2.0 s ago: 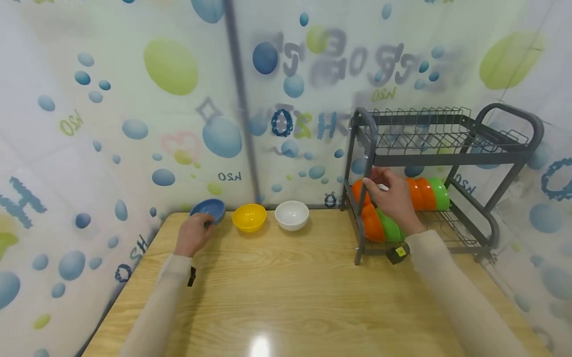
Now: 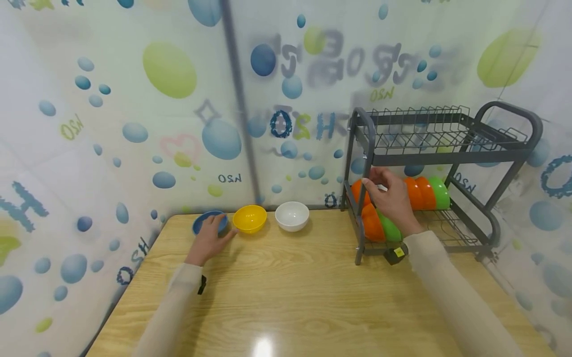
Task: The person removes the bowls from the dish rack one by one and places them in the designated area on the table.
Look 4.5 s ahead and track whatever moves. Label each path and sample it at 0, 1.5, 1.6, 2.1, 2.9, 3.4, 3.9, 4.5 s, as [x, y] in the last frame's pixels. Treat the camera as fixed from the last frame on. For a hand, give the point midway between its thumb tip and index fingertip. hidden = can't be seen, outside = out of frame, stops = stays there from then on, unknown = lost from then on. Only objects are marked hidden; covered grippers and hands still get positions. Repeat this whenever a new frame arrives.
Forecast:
left hand: [227, 223] [311, 190] [317, 187] [346, 174] [365, 172] stops
right hand: [361, 176] [362, 175] [362, 175] [366, 181] [400, 204] [403, 220] [404, 220] [415, 213]

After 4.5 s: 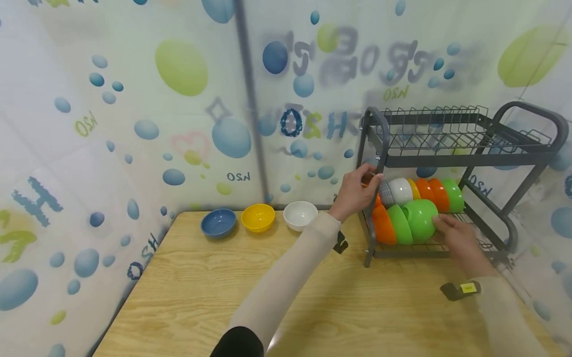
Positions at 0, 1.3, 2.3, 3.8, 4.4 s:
green bowl: [421, 219] [406, 210] [388, 222] [342, 229] [317, 233]
left hand: [377, 175] [378, 176] [374, 221] [333, 247] [311, 250]
right hand: [427, 216] [418, 218] [393, 235] [364, 225] [373, 181]

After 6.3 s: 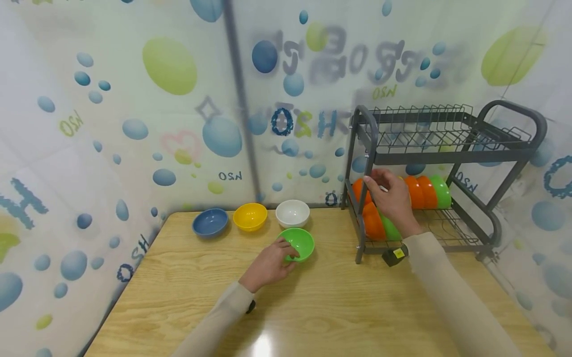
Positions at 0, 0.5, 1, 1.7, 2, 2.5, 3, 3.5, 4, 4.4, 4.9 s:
green bowl: [390, 228] [390, 228] [390, 228] [390, 228] [390, 228] [390, 228] [389, 220] [391, 221] [396, 210] [397, 201] [390, 202]
left hand: [293, 261] [303, 246] [318, 224] [343, 183] [352, 175] [366, 165] [368, 169] stops
right hand: [362, 176] [363, 176] [362, 176] [365, 182] [371, 190] [388, 207] [388, 223] [394, 220] [404, 212] [408, 208] [404, 213]

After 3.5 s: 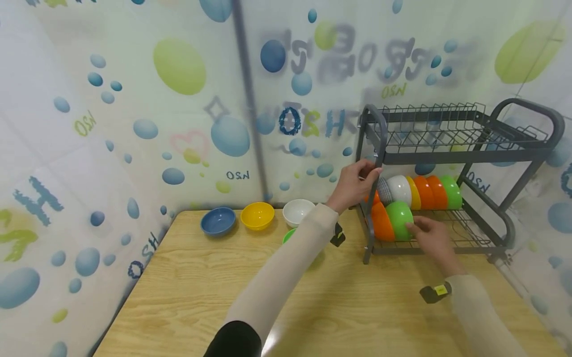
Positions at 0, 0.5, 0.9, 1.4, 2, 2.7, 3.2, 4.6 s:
green bowl: [400, 221] [406, 210] [408, 202] [402, 202] [393, 209] [381, 214] [360, 227] [318, 223]
left hand: [376, 171] [376, 171] [376, 171] [376, 171] [373, 170] [368, 212] [352, 244] [312, 242]
right hand: [403, 221] [413, 212] [417, 208] [414, 214] [404, 222] [392, 232] [373, 241] [371, 177]

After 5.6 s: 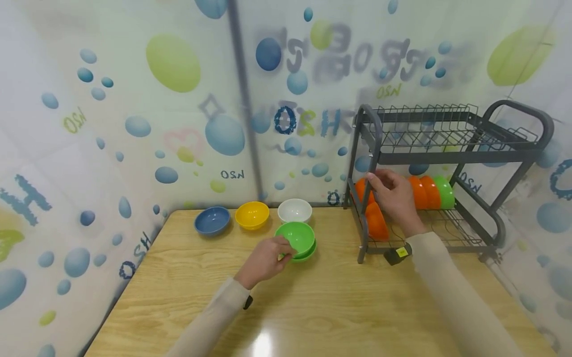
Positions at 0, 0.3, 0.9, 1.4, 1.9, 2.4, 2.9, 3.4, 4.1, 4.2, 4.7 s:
left hand: [289, 257] [291, 260] [293, 259] [301, 248] [318, 228] [337, 201] [356, 175] [370, 165] [372, 171] stops
right hand: [366, 174] [365, 174] [365, 174] [365, 174] [365, 175] [364, 175] [367, 183] [374, 205] [376, 224] [376, 224] [380, 221]

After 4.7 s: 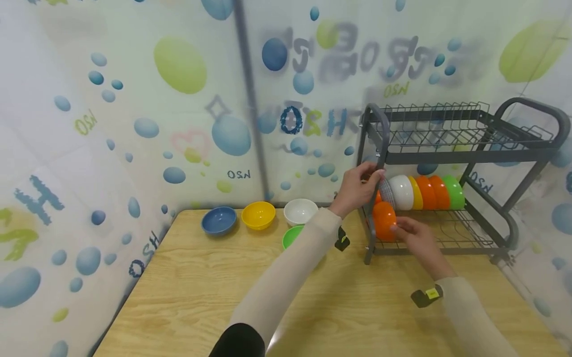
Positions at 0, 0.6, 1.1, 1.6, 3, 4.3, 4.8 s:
orange bowl: [385, 221] [390, 216] [394, 212] [393, 212] [362, 225] [322, 224] [290, 215]
left hand: [380, 172] [379, 171] [379, 172] [380, 172] [350, 225] [313, 244] [286, 233]
right hand: [387, 222] [396, 217] [402, 217] [403, 221] [373, 238] [347, 226] [375, 186]

